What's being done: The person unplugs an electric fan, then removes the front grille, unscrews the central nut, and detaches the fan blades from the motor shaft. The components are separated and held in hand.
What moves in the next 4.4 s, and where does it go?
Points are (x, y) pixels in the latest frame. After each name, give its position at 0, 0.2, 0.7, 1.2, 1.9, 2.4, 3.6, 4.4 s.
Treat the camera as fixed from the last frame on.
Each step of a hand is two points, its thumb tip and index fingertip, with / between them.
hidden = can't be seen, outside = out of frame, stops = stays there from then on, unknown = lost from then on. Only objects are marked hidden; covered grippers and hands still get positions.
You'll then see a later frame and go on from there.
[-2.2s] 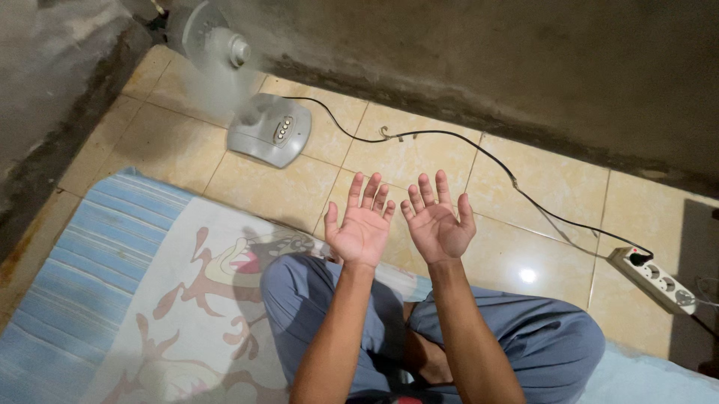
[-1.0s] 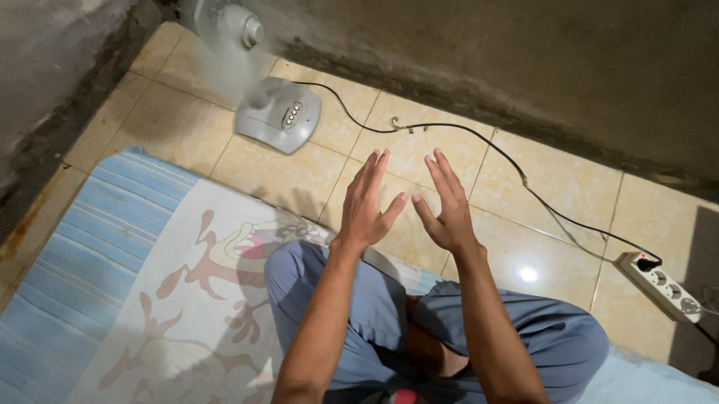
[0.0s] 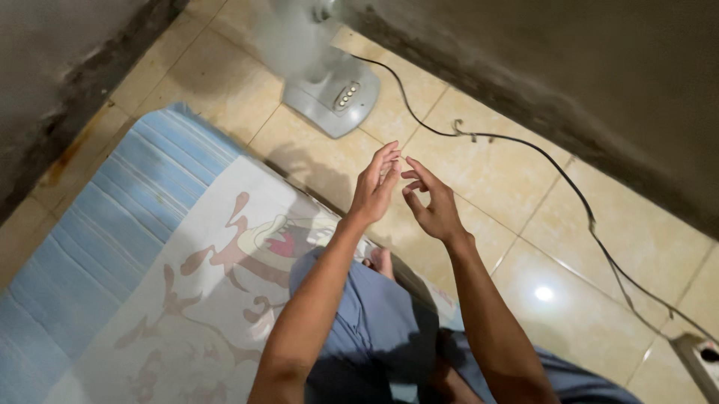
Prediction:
left hand: (398, 165)/(395, 142) (378, 149)/(376, 136) (366, 139)/(362, 127) (366, 134)/(354, 120) (365, 135)/(351, 120) (365, 134)/(350, 119) (364, 142)/(351, 127) (337, 144)/(352, 127)
right hand: (405, 191)/(409, 157) (395, 176)/(396, 146) (383, 144)/(379, 118) (377, 138)/(370, 109) (375, 128)/(356, 102) (374, 133)/(356, 106) (372, 145)/(362, 112) (395, 133)/(381, 120)

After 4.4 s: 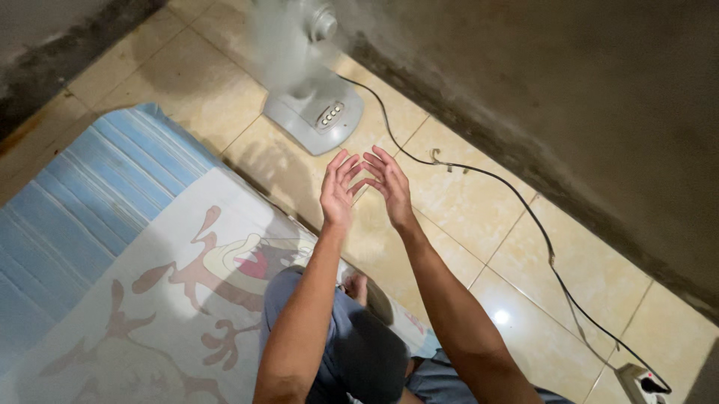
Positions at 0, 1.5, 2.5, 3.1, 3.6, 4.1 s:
black power plug with cord: (653, 386) (653, 386) (653, 386) (653, 386) (653, 386) (656, 371)
left hand: (328, 168)/(344, 151) (504, 251)/(530, 247) (673, 332)/(697, 341) (704, 361)/(711, 367) (679, 376)/(676, 376) (661, 388)/(652, 374)
right hand: (391, 165)/(376, 149) (610, 328)/(585, 288) outside outside (701, 393)/outside (692, 385)/(697, 383)

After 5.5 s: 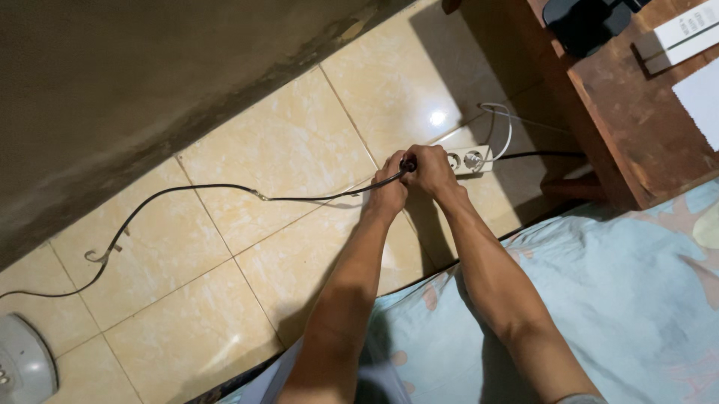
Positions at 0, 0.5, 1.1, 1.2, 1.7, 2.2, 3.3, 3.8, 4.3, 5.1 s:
grey electric table fan: (22, 361) (22, 361) (22, 361) (22, 361) (22, 361) (22, 361) (22, 361) (22, 361) (22, 361) outside
black power plug with cord: (409, 164) (409, 152) (392, 150) (386, 155) (361, 189) (381, 192) (357, 253) stops
left hand: (395, 181)/(403, 150) (398, 182)/(400, 150) (404, 166)/(388, 141) (396, 164)/(386, 147) (368, 196)/(359, 191) (382, 202)/(368, 192) (196, 333)/(199, 306) outside outside outside
right hand: (407, 174)/(408, 159) (403, 161)/(409, 146) (398, 150)/(395, 146) (400, 149)/(393, 145) (407, 188)/(402, 160) (391, 195)/(388, 165) (214, 315)/(206, 293) (142, 390)/(130, 371) outside outside

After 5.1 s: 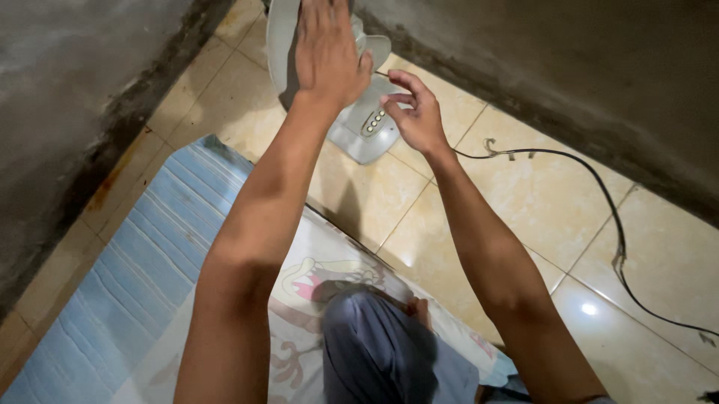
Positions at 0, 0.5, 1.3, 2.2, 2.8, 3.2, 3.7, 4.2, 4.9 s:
grey electric table fan: (340, 74) (339, 67) (344, 80) (390, 136) (433, 181) (439, 188) (434, 192) (462, 215) (447, 199)
round grey blade nut: (452, 177) (452, 177) (452, 177) (452, 177) (452, 177) (452, 177) (452, 177) (452, 177) (433, 176)
left hand: (371, 52)/outside (356, 30)/(312, 16) (354, 42)/outside (372, 104)/(334, 77) (433, 169)/(415, 147) (436, 181)/(421, 164) (427, 174)/(419, 158) (440, 169)/(428, 150) (371, 193)/(377, 167)
right hand: (384, 102)/(392, 75) (394, 148)/(410, 136) (396, 149)/(396, 152) (446, 209)/(446, 204) (485, 255)/(486, 249) (492, 263)/(492, 257) (496, 260)/(504, 256) (491, 217)/(500, 199) (431, 197)/(456, 166)

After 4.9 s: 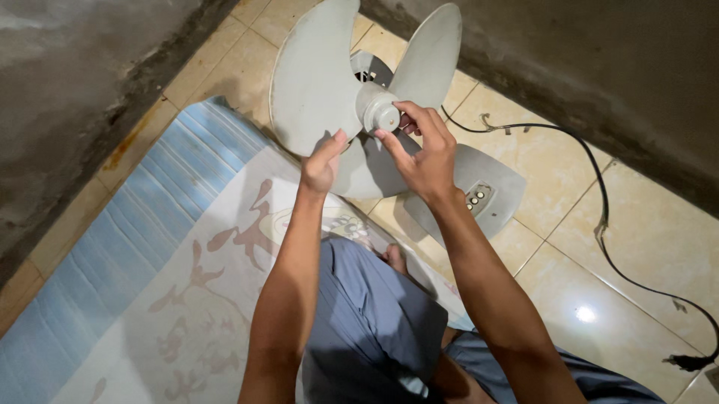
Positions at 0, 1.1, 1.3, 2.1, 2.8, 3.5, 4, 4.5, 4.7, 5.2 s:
round grey blade nut: (385, 117) (403, 123) (401, 122) (387, 134) (385, 130) (394, 125) (394, 126) (392, 122) (390, 129) (391, 131)
left hand: (339, 138)/(346, 117) (321, 174)/(327, 103) (314, 160)/(323, 113) (283, 158)/(301, 125) (281, 164)/(295, 132) (291, 171)/(302, 141) (290, 173)/(301, 142) (292, 166)/(302, 142) (290, 173)/(300, 143) (288, 175)/(300, 146)
right hand: (380, 132)/(399, 103) (395, 126)/(411, 126) (394, 128)/(412, 127) (380, 153)/(388, 116) (378, 149)/(385, 113) (384, 145)/(397, 111) (383, 143)/(399, 111) (385, 144)/(395, 101) (387, 147)/(384, 110) (385, 148)/(389, 111)

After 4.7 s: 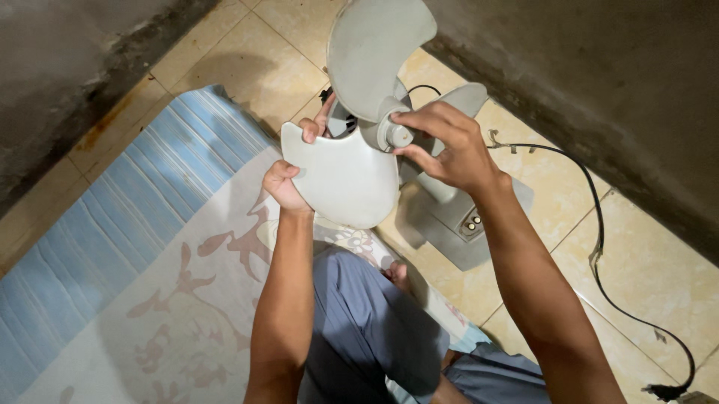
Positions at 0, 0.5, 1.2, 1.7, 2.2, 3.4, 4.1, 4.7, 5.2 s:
left hand: (293, 171)/(306, 141) (290, 173)/(306, 144) (294, 175)/(308, 145) (291, 176)/(305, 145) (288, 180)/(303, 150) (294, 176)/(307, 147) (294, 177)/(308, 146) (298, 173)/(323, 124) (305, 186)/(324, 106)
right hand: (394, 154)/(395, 117) (392, 154)/(400, 118) (395, 161)/(398, 126) (389, 153)/(405, 119) (393, 160)/(395, 127) (399, 153)/(406, 118) (396, 157)/(401, 121) (396, 147)/(417, 121) (398, 140)/(420, 120)

